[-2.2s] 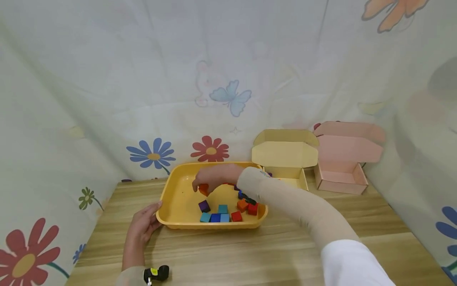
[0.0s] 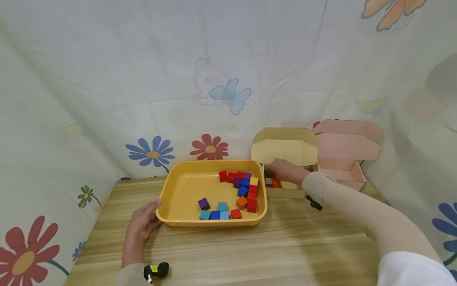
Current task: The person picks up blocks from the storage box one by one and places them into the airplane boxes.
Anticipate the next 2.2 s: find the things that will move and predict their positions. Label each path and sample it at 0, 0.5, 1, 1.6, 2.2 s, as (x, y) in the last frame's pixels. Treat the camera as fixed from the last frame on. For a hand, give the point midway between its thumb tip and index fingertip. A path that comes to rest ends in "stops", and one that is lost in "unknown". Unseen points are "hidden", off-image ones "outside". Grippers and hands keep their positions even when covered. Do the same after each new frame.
right hand: (266, 175) (272, 175) (276, 181) (275, 175) (225, 171)

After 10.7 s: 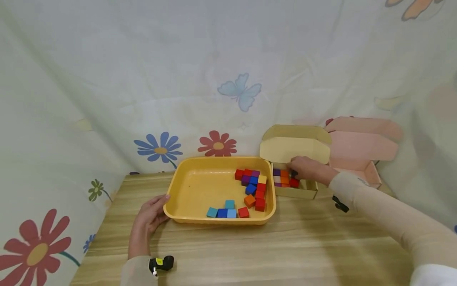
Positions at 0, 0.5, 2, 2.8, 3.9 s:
right hand: (286, 174) (287, 180) (288, 181) (287, 184) (233, 171)

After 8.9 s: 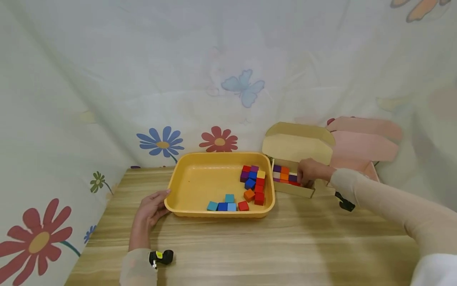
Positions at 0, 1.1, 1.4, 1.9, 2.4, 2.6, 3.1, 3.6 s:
red block: (246, 168) (246, 168) (246, 168) (247, 169) (247, 169) (247, 170) (246, 161) (272, 163)
right hand: (295, 183) (282, 172) (253, 166) (239, 169) (240, 168) (240, 168) (241, 165) (266, 163)

